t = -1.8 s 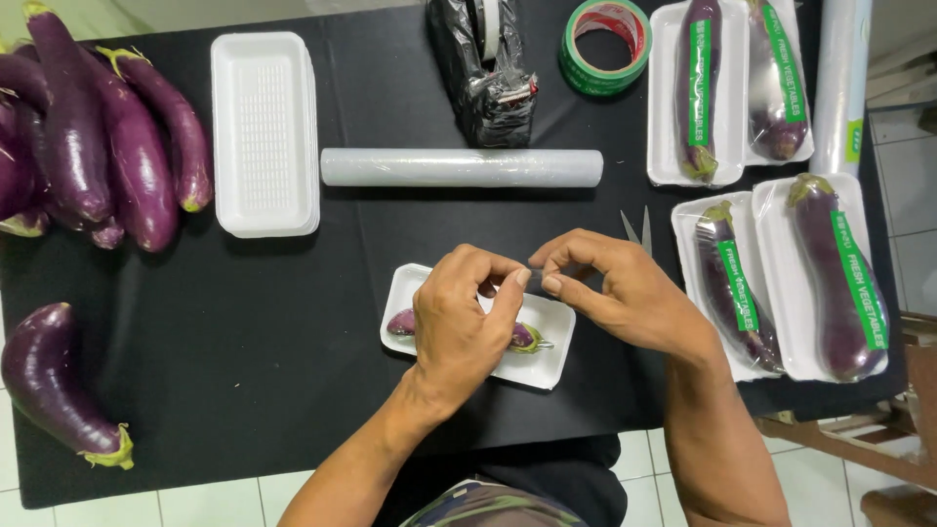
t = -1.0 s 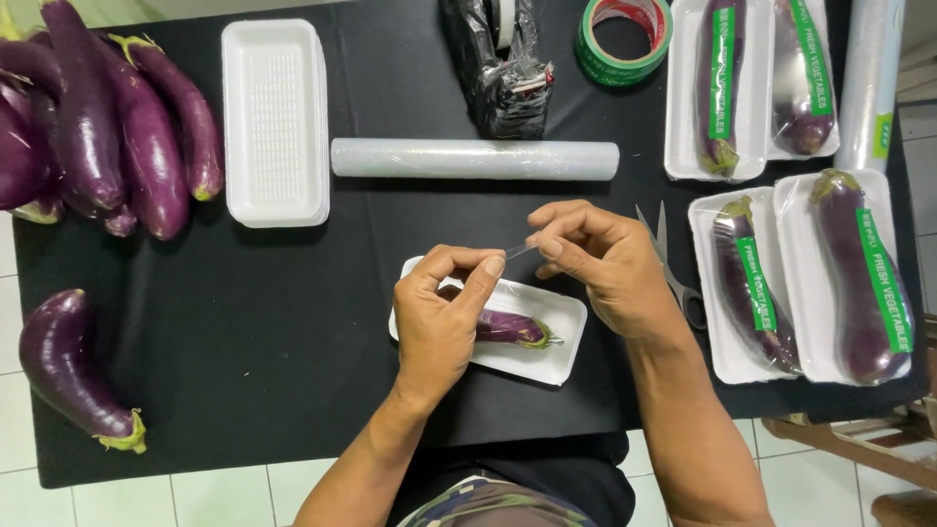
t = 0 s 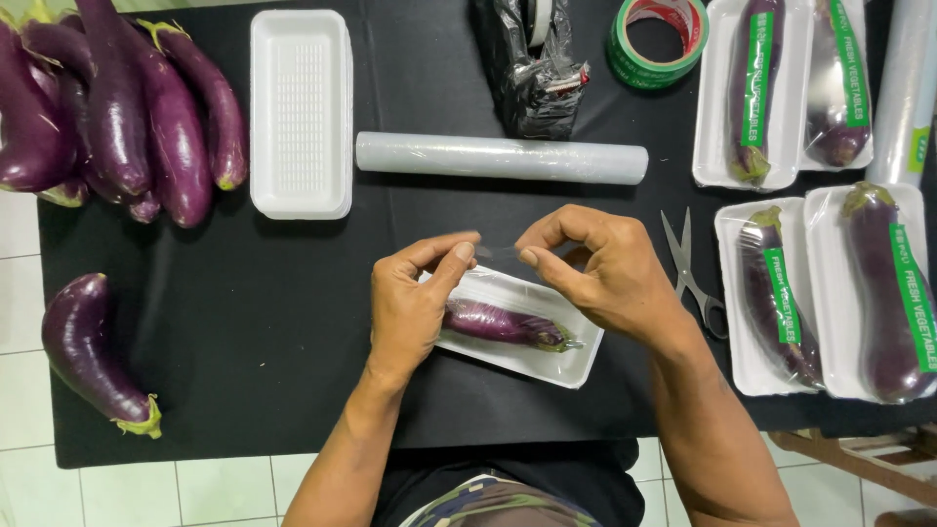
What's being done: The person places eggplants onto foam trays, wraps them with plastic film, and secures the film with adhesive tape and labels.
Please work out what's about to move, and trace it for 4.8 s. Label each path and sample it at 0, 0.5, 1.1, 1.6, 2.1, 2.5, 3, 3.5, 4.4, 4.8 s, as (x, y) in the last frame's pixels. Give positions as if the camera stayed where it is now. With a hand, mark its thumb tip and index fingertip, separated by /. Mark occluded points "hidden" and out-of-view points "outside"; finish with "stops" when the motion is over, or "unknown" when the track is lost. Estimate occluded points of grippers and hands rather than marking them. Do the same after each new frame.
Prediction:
strip of clear adhesive tape: (496, 252) (464, 269) (448, 269) (452, 262) (451, 258) (450, 255) (455, 254) (452, 262) hidden hidden
left hand: (471, 247)/(478, 233) (439, 256)/(456, 257) (444, 280)/(447, 280) (445, 271)/(442, 285) (435, 254)/(414, 246) (439, 245)/(454, 255) (435, 257)/(451, 255) (437, 258)/(453, 267) (439, 270)/(440, 276) (434, 266)/(439, 274)
right hand: (525, 253)/(530, 260) (487, 269)/(499, 277) (454, 266)/(468, 272) (465, 253)/(479, 252) (470, 254)/(477, 249) (465, 242)/(477, 245) (456, 247)/(477, 256) (453, 257)/(471, 266) (476, 230)/(490, 270) (579, 217)/(544, 245)

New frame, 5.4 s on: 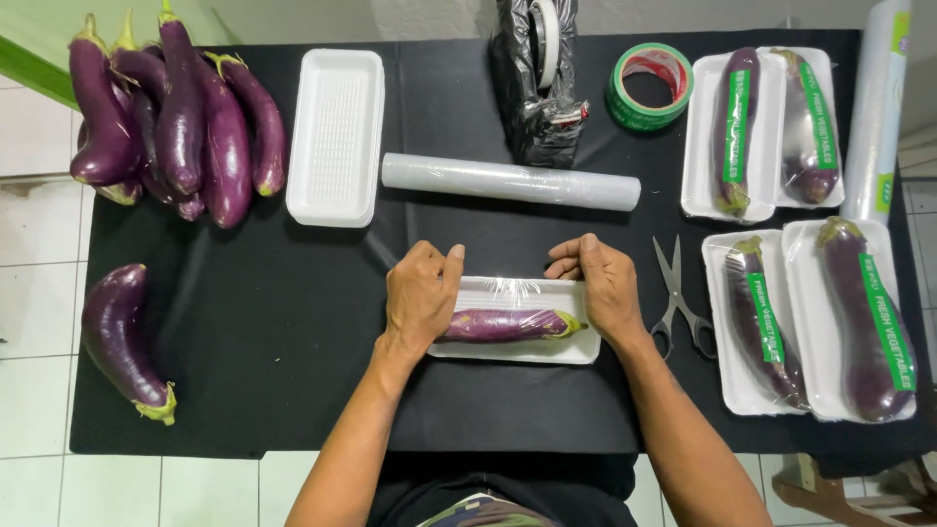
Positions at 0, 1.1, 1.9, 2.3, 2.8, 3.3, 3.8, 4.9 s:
strip of clear adhesive tape: hidden hidden (564, 126) (573, 131) (559, 248) (558, 281) (538, 252) (577, 277)
left hand: (456, 251)/(447, 286) (553, 162)/(531, 97) (551, 150)/(543, 112) (555, 148)/(544, 113) (538, 197)/(545, 182) (546, 272)/(543, 276) (519, 258)/(521, 270) (516, 362)/(526, 265)
right hand: (588, 231)/(550, 256) (587, 80)/(572, 86) (564, 134)/(568, 166) (575, 134)/(581, 168) (579, 260)/(571, 289) (570, 284)/(565, 301) (575, 287)/(566, 248) (582, 274)/(583, 281)

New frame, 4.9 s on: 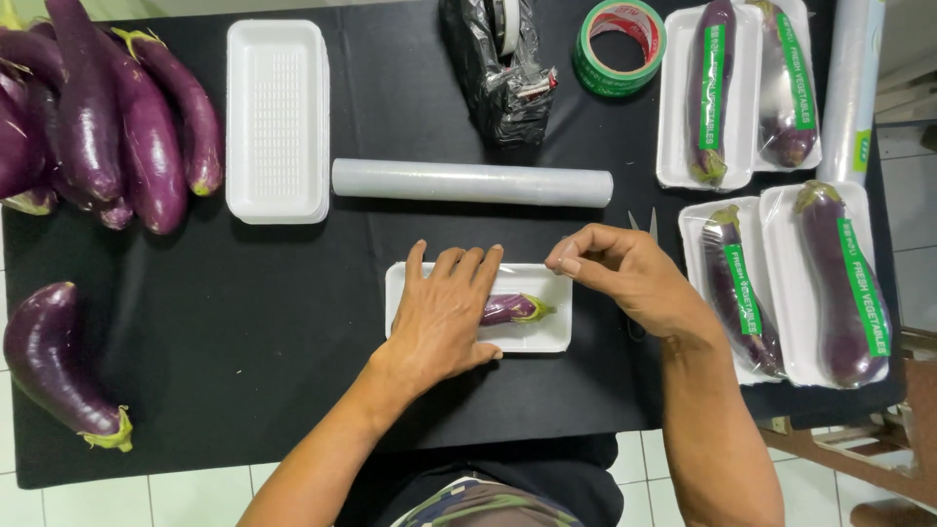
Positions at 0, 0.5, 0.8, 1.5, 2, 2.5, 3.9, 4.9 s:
left hand: (493, 354)/(497, 252) (503, 354)/(530, 274) (510, 353)/(529, 274) (500, 356)/(538, 271) (499, 356)/(529, 273) (498, 353)/(528, 275) (501, 344)/(515, 249) (421, 340)/(384, 272)
right hand: (556, 262)/(558, 268) (534, 263)/(537, 263) (535, 259)/(536, 257) (544, 249)/(546, 252) (545, 247)/(548, 253) (546, 249)/(547, 258) (586, 253)/(543, 262) (581, 259)/(575, 250)

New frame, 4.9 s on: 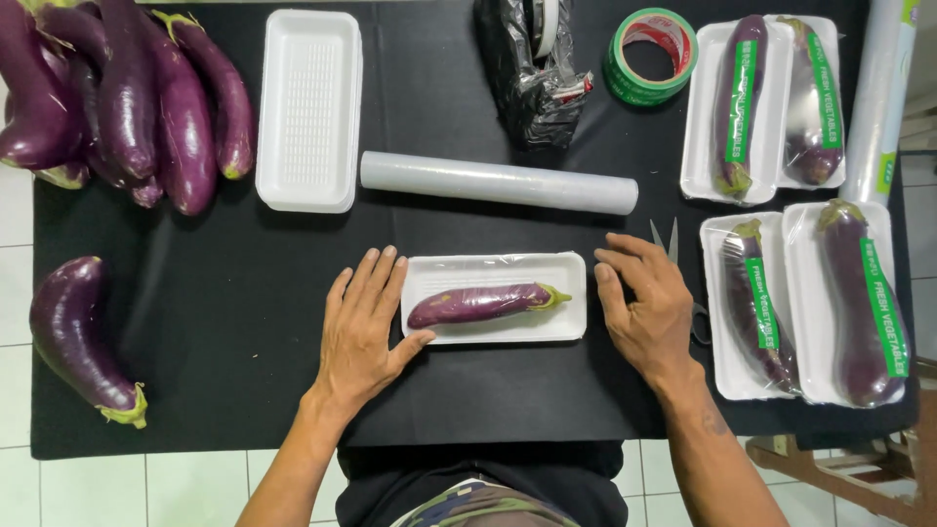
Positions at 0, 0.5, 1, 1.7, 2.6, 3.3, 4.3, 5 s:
film-wrapped foam tray with eggplant: (493, 299) (492, 299) (495, 300) (494, 297) (500, 298) (516, 290) (526, 287) (516, 286)
left hand: (438, 334)/(405, 264) (402, 277)/(393, 245) (452, 266)/(448, 256) (413, 281)/(411, 254) (407, 294)/(401, 262) (411, 254)/(448, 246) (415, 241)/(481, 245) (412, 251)/(459, 264)
right hand: (602, 262)/(596, 253) (580, 253)/(571, 247) (575, 248)/(567, 253) (592, 243)/(576, 244) (600, 244)/(591, 240) (632, 235)/(582, 244) (637, 230)/(575, 247) (633, 247)/(579, 293)

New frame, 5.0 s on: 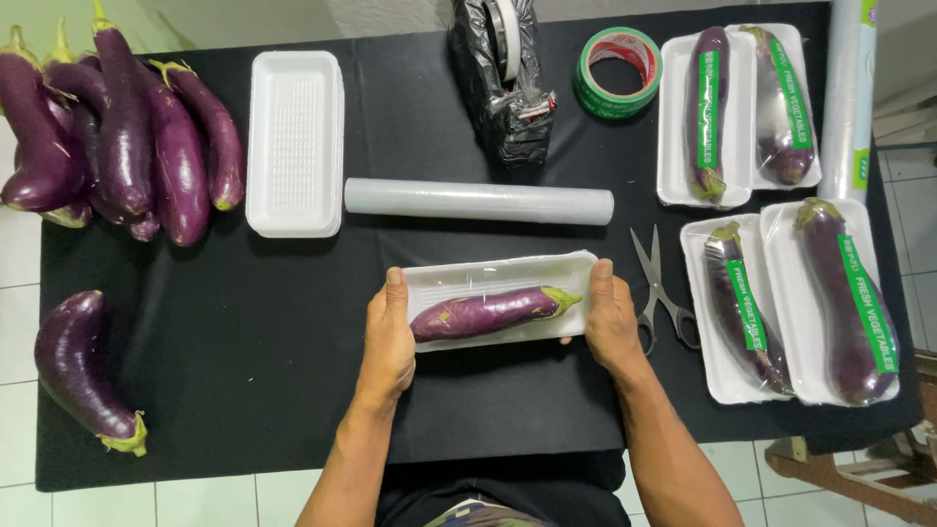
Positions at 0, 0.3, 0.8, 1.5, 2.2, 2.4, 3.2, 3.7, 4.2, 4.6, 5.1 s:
green printed label tape roll: (619, 66) (619, 66) (619, 66) (619, 66) (619, 66) (619, 66) (619, 66) (619, 66) (623, 63) (548, 222) (482, 263)
left hand: (393, 272)/(441, 282) (373, 274)/(438, 260) (424, 315)/(402, 239) (367, 299)/(405, 233) (396, 297)/(405, 238) (387, 296)/(400, 251) (396, 289)/(405, 288) (498, 317)/(467, 257) (484, 317)/(461, 264) (517, 314)/(449, 223) (516, 311)/(462, 200)
right hand: (610, 256)/(562, 304) (641, 271)/(555, 271) (575, 340)/(593, 260) (598, 286)/(605, 241) (607, 282)/(597, 244) (590, 323)/(563, 269) (590, 261)/(582, 300) (518, 291)/(525, 249) (611, 101)/(613, 90) (572, 268)/(568, 251) (521, 310)/(506, 295)

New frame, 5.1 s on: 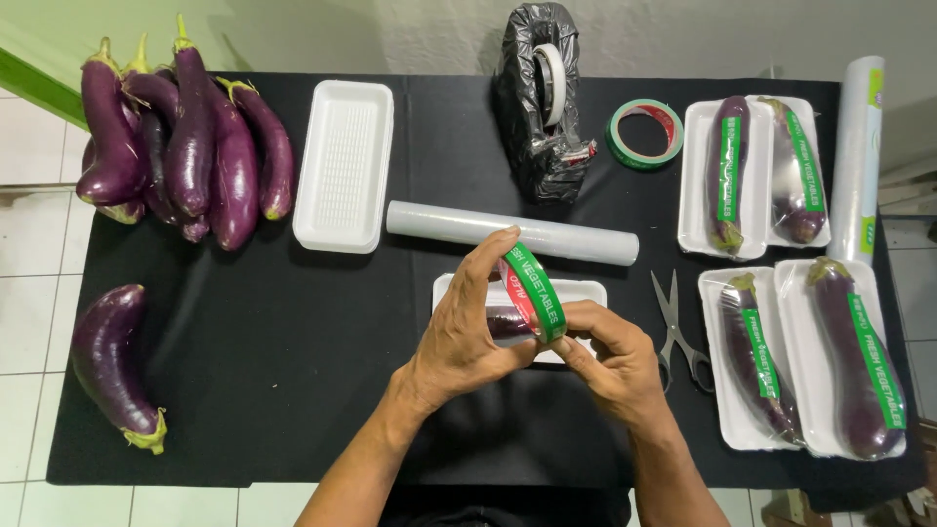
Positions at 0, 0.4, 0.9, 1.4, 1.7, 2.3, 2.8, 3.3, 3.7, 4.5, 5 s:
green printed label tape roll: (527, 291) (526, 300) (527, 297) (542, 295) (535, 299) (553, 251) (539, 247) (546, 255) (544, 267) (538, 265) (530, 268)
left hand: (551, 340)/(514, 233) (499, 323)/(525, 255) (494, 319)/(517, 259) (546, 341)/(507, 261) (559, 346)/(519, 272) (578, 309)/(563, 232) (543, 309)/(537, 202) (560, 314)/(527, 203) (563, 328)/(527, 211) (555, 323)/(513, 214) (549, 324)/(504, 216)
right hand: (555, 340)/(542, 324) (533, 341)/(541, 257) (535, 359)/(555, 311) (555, 352)/(571, 311) (543, 366)/(558, 331) (576, 268)/(568, 267) (562, 262)/(548, 239) (562, 293)/(557, 252) (562, 306)/(584, 251) (551, 312)/(570, 278) (549, 310)/(561, 270)

